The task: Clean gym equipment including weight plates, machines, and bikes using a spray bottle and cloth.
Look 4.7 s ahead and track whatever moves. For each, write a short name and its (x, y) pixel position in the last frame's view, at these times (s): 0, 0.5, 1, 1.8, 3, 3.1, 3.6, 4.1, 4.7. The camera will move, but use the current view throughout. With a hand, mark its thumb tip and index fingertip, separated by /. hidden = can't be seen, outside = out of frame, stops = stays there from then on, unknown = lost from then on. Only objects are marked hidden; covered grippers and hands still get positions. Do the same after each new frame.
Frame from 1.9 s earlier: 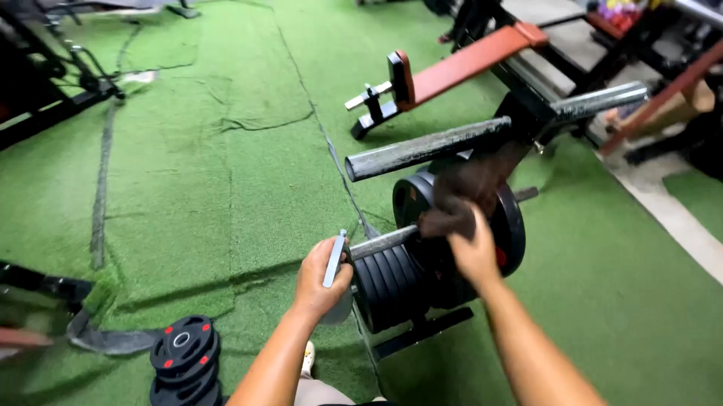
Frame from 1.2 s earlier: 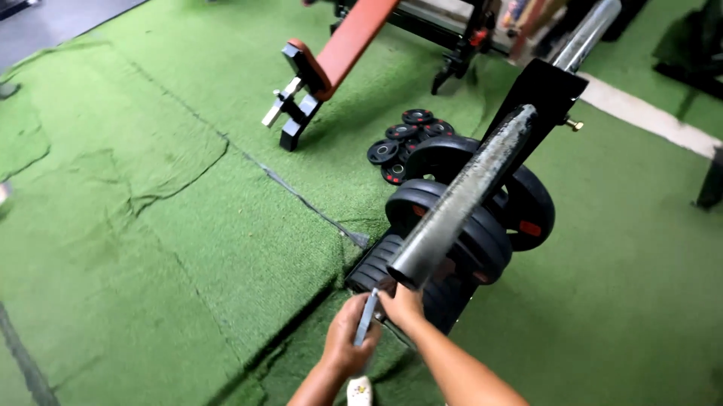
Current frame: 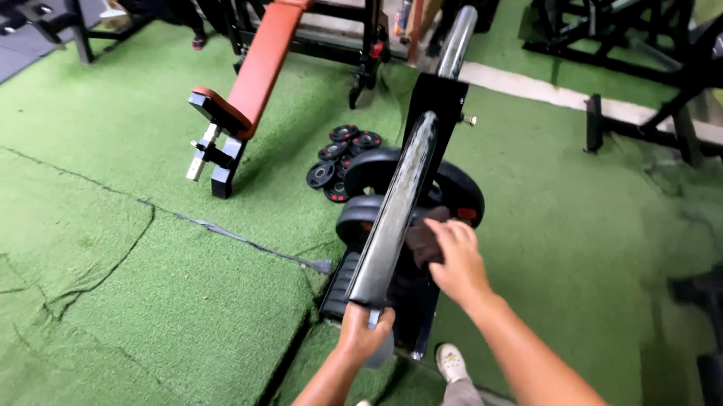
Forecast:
translucent spray bottle: (378, 341) (404, 304) (410, 303) (416, 294) (383, 266) (385, 266) (367, 265) (347, 264) (345, 321)
dark brown cloth: (426, 238) (347, 214) (420, 223) (369, 216) (420, 222) (435, 245) (411, 285) (407, 301) (402, 326)
black rubber weight plate: (384, 239) (384, 239) (384, 239) (384, 239) (384, 239) (384, 239) (393, 245) (384, 258) (376, 283)
left hand: (389, 310)/(386, 305) (401, 281)/(385, 261) (405, 280)/(389, 259) (410, 271)/(392, 250) (388, 239)/(377, 234) (390, 236)/(378, 229) (372, 248)/(364, 214) (355, 262)/(357, 241) (346, 289)/(347, 263)
right hand: (437, 263)/(431, 220) (356, 217)/(346, 201) (442, 249)/(415, 234) (378, 222)/(362, 205) (446, 241)/(441, 214) (463, 252)/(450, 232) (447, 245)/(414, 261) (440, 261)/(411, 263) (432, 284)/(402, 288)

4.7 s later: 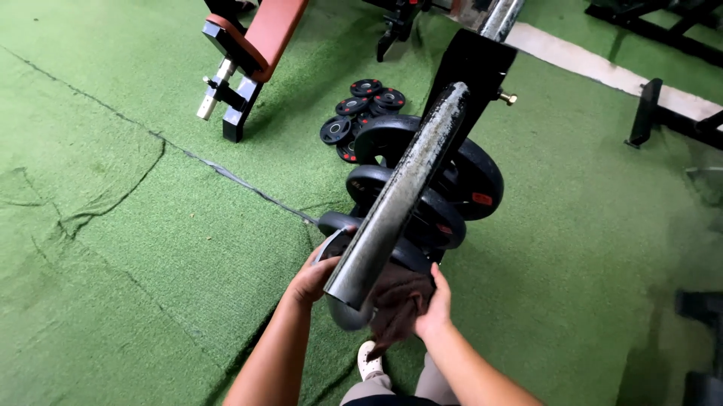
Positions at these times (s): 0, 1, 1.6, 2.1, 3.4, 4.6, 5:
translucent spray bottle: (343, 288) (439, 290) (456, 263) (450, 252) (436, 248) (439, 268) (438, 272)
dark brown cloth: (399, 300) (381, 171) (453, 229) (468, 210) (453, 235) (365, 187) (403, 215)
black rubber weight plate: (378, 255) (381, 240) stops
black rubber weight plate: (406, 208) (406, 208) (406, 208) (406, 208) (399, 191) (404, 204) (396, 199)
left hand: (348, 257)/(352, 232) (431, 266)/(414, 246) (450, 232)/(431, 219) (445, 216)/(429, 210) (432, 217)/(404, 193) (463, 230)/(447, 211) (460, 245)/(450, 222)
right hand: (435, 264)/(404, 264) (401, 196)/(380, 180) (479, 229)/(458, 220) (476, 198)/(476, 170) (476, 243)/(457, 232) (366, 183)/(350, 173) (431, 225)/(408, 205)

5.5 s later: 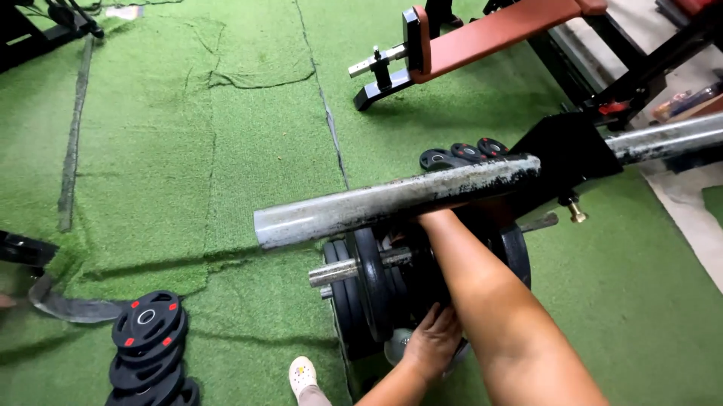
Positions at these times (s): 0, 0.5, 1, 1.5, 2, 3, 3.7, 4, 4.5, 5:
translucent spray bottle: (407, 347) (421, 365) (419, 354) (414, 356) (418, 372) (420, 356) (420, 362) (417, 357) (398, 353) (418, 299)
dark brown cloth: (400, 233) (409, 256) (426, 249) (398, 232) (456, 363) (441, 239) (424, 248) (401, 192) (433, 252) (501, 344)
black rubber weight plate: (425, 268) (426, 266) (427, 269) (421, 271) (411, 261) (419, 263) (418, 274) (415, 271) (405, 262) (403, 247)
left hand: (452, 347)/(462, 318) (448, 358)/(461, 340) (442, 371)/(449, 348) (436, 356)/(451, 321) (427, 384)/(443, 347) (455, 345)/(460, 320) (456, 358)/(463, 335) (452, 352)/(458, 327) (417, 345)/(429, 308) (437, 292)/(439, 249)
right hand: (394, 195)/(392, 189) (436, 281)/(431, 238) (428, 301)/(432, 267) (402, 226)/(390, 205) (475, 377)/(459, 344) (418, 285)/(406, 245) (431, 293)/(414, 265) (386, 206)/(389, 199) (437, 314)/(437, 283) (514, 322)/(521, 305)

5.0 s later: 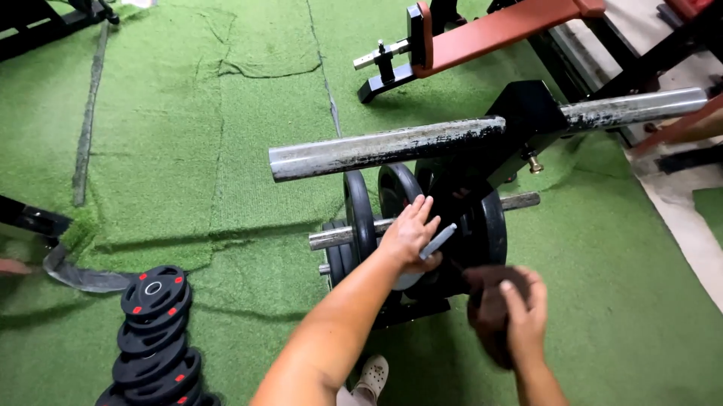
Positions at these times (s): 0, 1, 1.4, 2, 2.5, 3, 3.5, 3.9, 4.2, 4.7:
translucent spray bottle: (416, 264) (413, 309) (409, 304) (399, 338) (340, 287) (339, 254) (312, 228) (307, 245) (306, 237) (316, 243)
dark brown cloth: (494, 307) (391, 203) (390, 156) (424, 224) (437, 274) (455, 208) (457, 302) (373, 244) (384, 265) (396, 269)
black rubber weight plate: (403, 214) (408, 239) (408, 234) (409, 229) (403, 211) stops
left hand: (435, 258)/(438, 218) (435, 299)/(440, 277) (439, 305)/(445, 271) (407, 344)/(426, 303) (345, 278)/(358, 245) (350, 246)/(369, 219) (328, 225)/(351, 208) (343, 235)/(369, 211) (351, 237)/(373, 218) (352, 235)/(375, 219)
right hand: (507, 286)/(515, 271) (407, 215)/(393, 189) (391, 180)/(388, 165) (418, 264)/(412, 251) (444, 304)/(434, 277) (417, 220)/(411, 208) (432, 313)/(428, 303) (354, 256)/(381, 231) (362, 288)/(381, 274) (355, 234)/(376, 219)

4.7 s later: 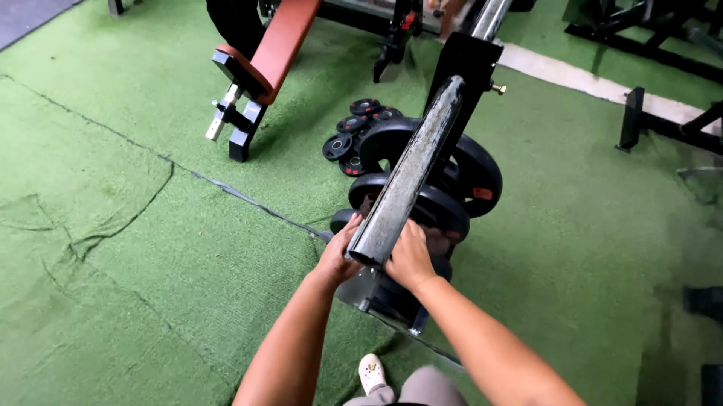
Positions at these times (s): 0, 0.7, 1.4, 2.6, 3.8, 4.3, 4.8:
translucent spray bottle: (352, 284) (340, 265) (319, 244) (352, 245) (372, 249) (359, 258) (348, 279)
dark brown cloth: (432, 241) (446, 262) (429, 233) (434, 231) (437, 231) (449, 262) (419, 229)
black rubber weight plate: (390, 248) (380, 235) (377, 232) (393, 224) (385, 227) (391, 233) (383, 241)
left hand: (371, 253)/(375, 226) (352, 235)/(357, 212) (361, 253)/(376, 216) (380, 243)/(384, 201) (390, 248)/(400, 212) (382, 256)/(397, 228) (369, 253)/(374, 231)
right hand: (379, 247)/(384, 223) (458, 277)/(464, 267) (405, 258)/(414, 227) (390, 214)/(399, 200) (414, 246)/(421, 216) (444, 270)/(463, 252) (384, 242)/(383, 216)

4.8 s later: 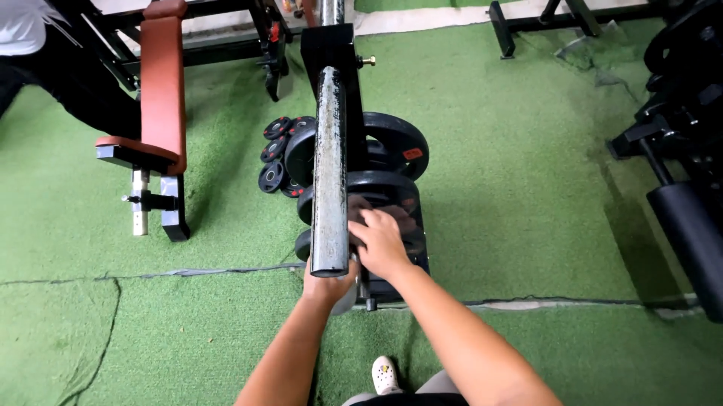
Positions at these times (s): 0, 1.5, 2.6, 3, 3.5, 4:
translucent spray bottle: (345, 295) (334, 295) (316, 297) (313, 291) (309, 294) (311, 287)
dark brown cloth: (386, 219) (392, 252) (393, 221) (440, 231) (379, 222) (424, 244)
left hand: (352, 262)/(347, 239) (361, 257)/(361, 228) (325, 282)/(324, 248) (316, 278)/(311, 248) (311, 280)/(297, 245) (318, 275)/(304, 232)
right hand: (361, 246)/(348, 223) (396, 240)/(390, 238) (382, 254)/(369, 236) (441, 247)/(445, 234) (360, 248)/(354, 224) (438, 230)/(434, 225)

